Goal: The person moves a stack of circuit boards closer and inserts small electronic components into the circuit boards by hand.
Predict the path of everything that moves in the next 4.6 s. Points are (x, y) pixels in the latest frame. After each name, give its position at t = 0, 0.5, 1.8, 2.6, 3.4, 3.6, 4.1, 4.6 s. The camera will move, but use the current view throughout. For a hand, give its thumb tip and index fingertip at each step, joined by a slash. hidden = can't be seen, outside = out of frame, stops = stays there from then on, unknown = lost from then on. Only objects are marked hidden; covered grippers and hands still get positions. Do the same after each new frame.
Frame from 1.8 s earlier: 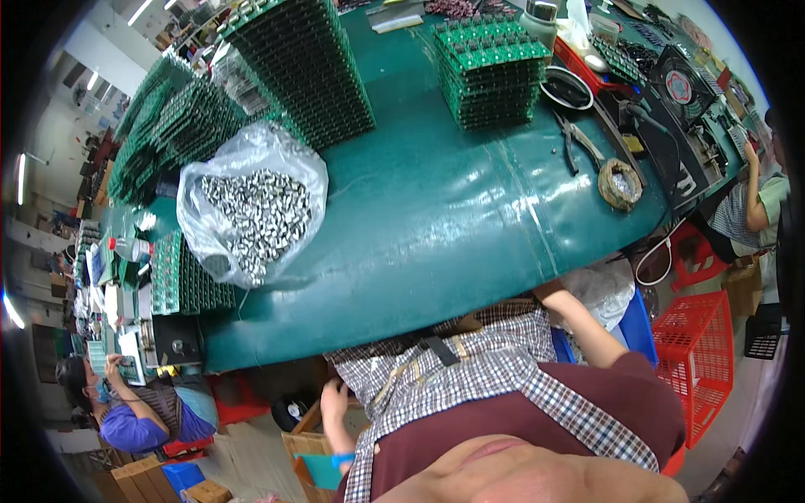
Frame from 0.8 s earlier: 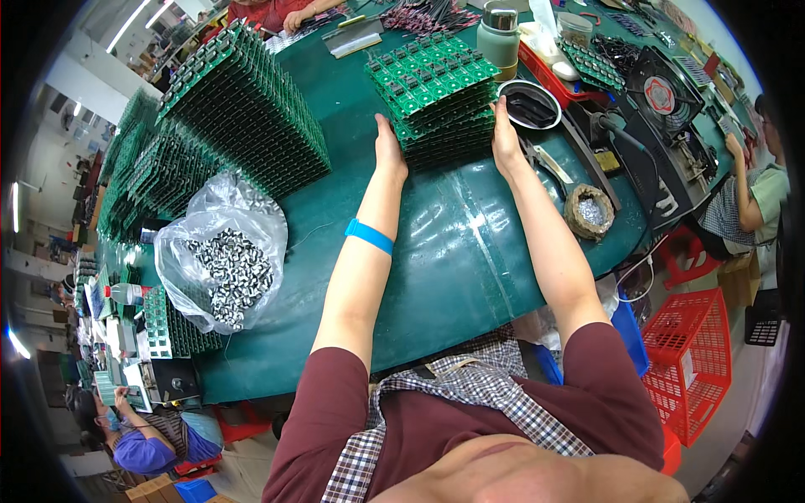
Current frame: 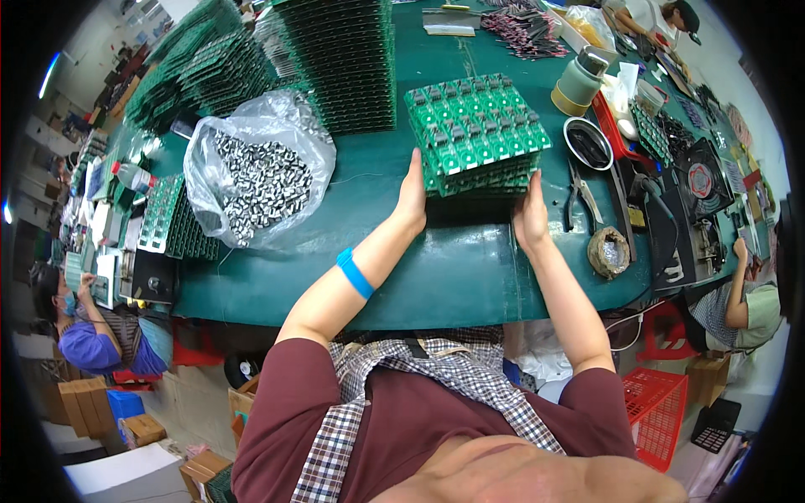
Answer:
short stack of green circuit boards: (477, 138) (399, 216) (388, 215) (387, 218) (403, 209) (406, 205) (404, 210) (369, 224)
left hand: (414, 146)/(438, 152) (342, 248)/(358, 235) (391, 304)/(331, 240) (385, 293)/(339, 242) (401, 288)/(348, 234) (401, 287)/(350, 230) (386, 285)/(346, 222) (376, 289)/(351, 229)
right hand: (538, 170)/(515, 159) (474, 240)/(454, 218) (486, 199)/(465, 176) (476, 201)/(455, 172) (499, 191)/(490, 168) (507, 191)/(495, 168) (507, 212)/(500, 186) unknown

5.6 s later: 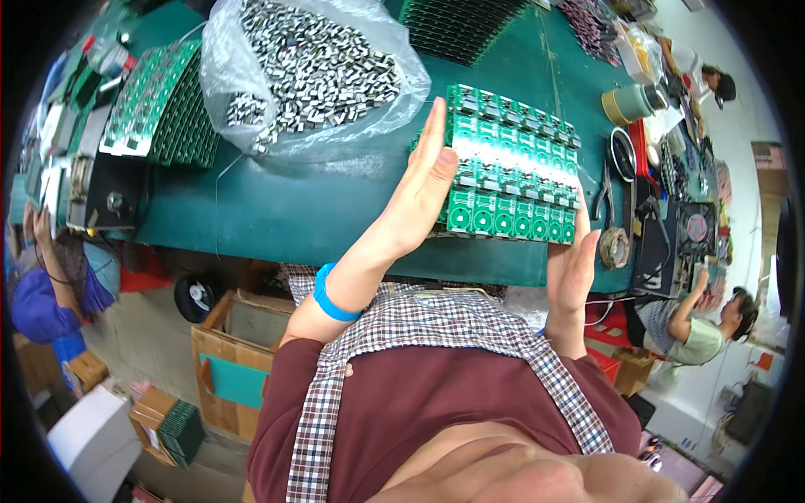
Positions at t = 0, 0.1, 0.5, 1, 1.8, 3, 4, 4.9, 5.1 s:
short stack of green circuit boards: (506, 166) (515, 168) (570, 181) (577, 194) (530, 173) (472, 173) (497, 181) stops
small black and silver component: hidden hidden hidden hidden hidden hidden hidden (404, 31) (499, 57)
left hand: (447, 149)/(436, 104) (440, 136)/(435, 100) (466, 155)/(443, 99) (448, 146)/(431, 101) (475, 238)/(439, 133) (364, 175)/(394, 151) (333, 106)/(329, 87) (406, 37)/(404, 22) (493, 68)/(491, 45)
right hand: (605, 227)/(571, 181) (613, 222)/(580, 175) (593, 228)/(570, 170) (589, 227)/(566, 170) (605, 224)/(577, 164) (537, 161)/(504, 148) (530, 192)/(511, 176) (604, 133)/(600, 104) (518, 107)/(543, 57)

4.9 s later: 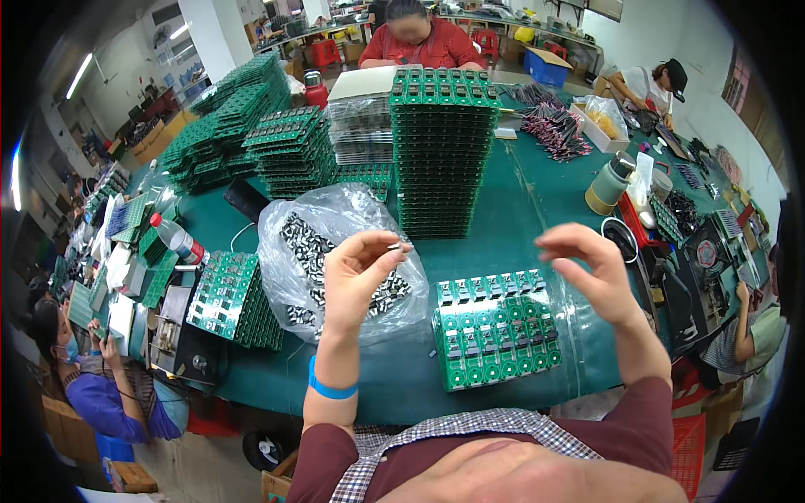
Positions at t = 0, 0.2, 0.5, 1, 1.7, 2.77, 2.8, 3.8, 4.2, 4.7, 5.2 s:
small black and silver component: (395, 246) (441, 269) (435, 271) (449, 271) (466, 305) (485, 268) (486, 269) (484, 284) (485, 285) (478, 288) (478, 289)
left hand: (397, 251)/(393, 238) (440, 278)/(433, 264) (430, 275)/(422, 269) (444, 273)/(434, 266) (460, 299)/(452, 297) (400, 276)/(394, 277) (388, 274)/(383, 276) (354, 282)/(350, 273) (350, 277)/(347, 270) (346, 274)/(342, 267) (343, 274)/(341, 266)
right hand: (555, 264)/(545, 242) (463, 297)/(464, 258) (440, 284)/(451, 253) (452, 283)/(454, 259) (466, 319)/(460, 298) (488, 275)/(486, 259) (490, 275)/(488, 260) (491, 291)/(484, 274) (490, 292)/(486, 276) (486, 294)/(476, 279) (486, 297)/(476, 282)

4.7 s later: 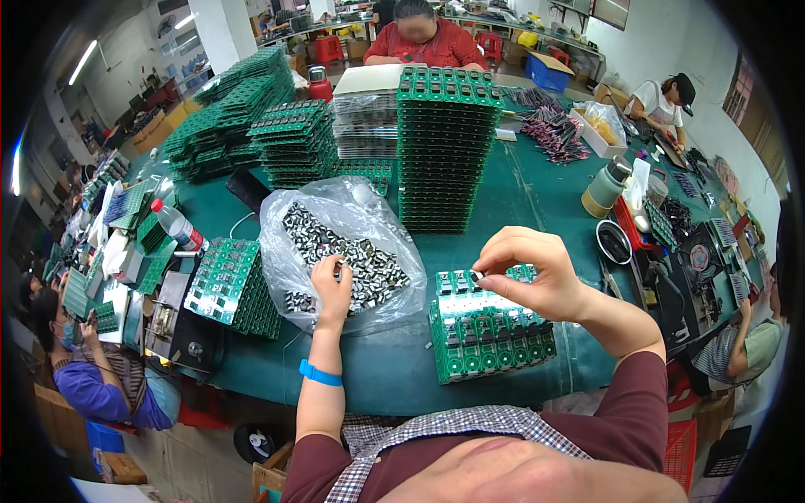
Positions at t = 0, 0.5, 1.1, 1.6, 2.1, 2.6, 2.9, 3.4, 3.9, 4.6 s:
small black and silver component: (478, 275) (477, 277) (476, 281) (474, 283) (473, 285) (471, 286) (470, 287) (466, 286) (464, 299) (459, 292)
right hand: (485, 282)/(476, 267) (485, 285)/(476, 270) (482, 286)/(478, 272) (483, 289)/(476, 276) (481, 290)/(474, 277) (480, 292)/(474, 278) (480, 293)/(474, 278) (477, 291)/(470, 278) (475, 306)/(466, 295) (472, 294)/(465, 284)

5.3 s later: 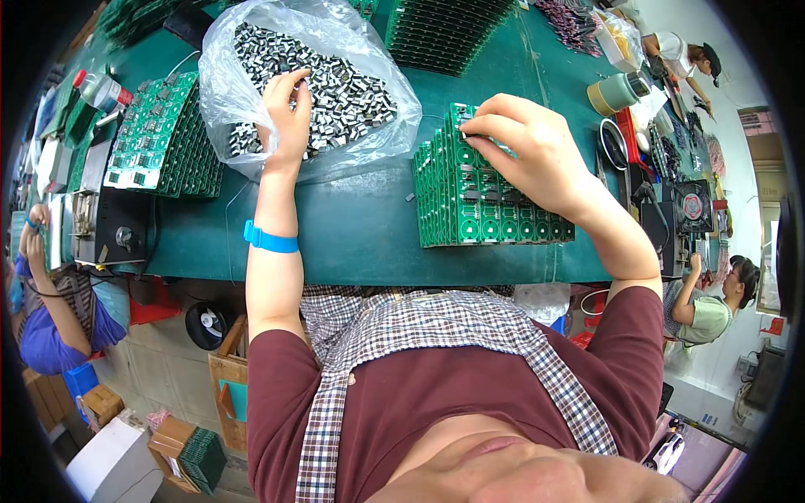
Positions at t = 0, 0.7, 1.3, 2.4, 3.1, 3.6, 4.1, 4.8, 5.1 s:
small black and silver component: (463, 133) (465, 133) (466, 133) (488, 99) (474, 108) (474, 108) (475, 116) (465, 132) (463, 131)
small black and silver component: hidden hidden hidden (406, 136) hidden hidden (414, 126) (427, 142) (433, 142)

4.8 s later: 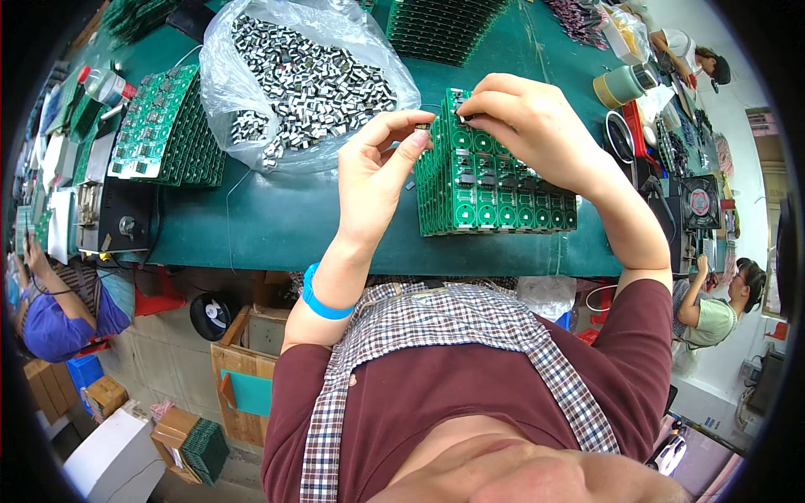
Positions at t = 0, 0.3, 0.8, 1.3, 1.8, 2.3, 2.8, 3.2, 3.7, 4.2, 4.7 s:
small black and silver component: (423, 127) (430, 127) (428, 128) (430, 130) (450, 147) (470, 146) (473, 156) (517, 223) (501, 116) (484, 122) (484, 124)
left hand: (427, 133)/(430, 116) (434, 130)/(438, 115) (431, 130)/(436, 115) (423, 129)/(428, 110) (442, 152)/(425, 120) (455, 148)/(447, 143) (467, 163)/(455, 156) (500, 224)/(499, 204) (387, 127)/(385, 107) (335, 131)/(331, 119) (335, 130)/(332, 123)
right hand: (480, 122)/(469, 108) (479, 122)/(471, 111) (479, 125)/(468, 115) (470, 135)/(466, 120) (463, 164)/(457, 138) (479, 158)/(473, 132) (482, 171)/(477, 147) (514, 223)/(516, 205) (512, 128)/(507, 108) (498, 130)/(496, 119) (499, 136)/(492, 117)

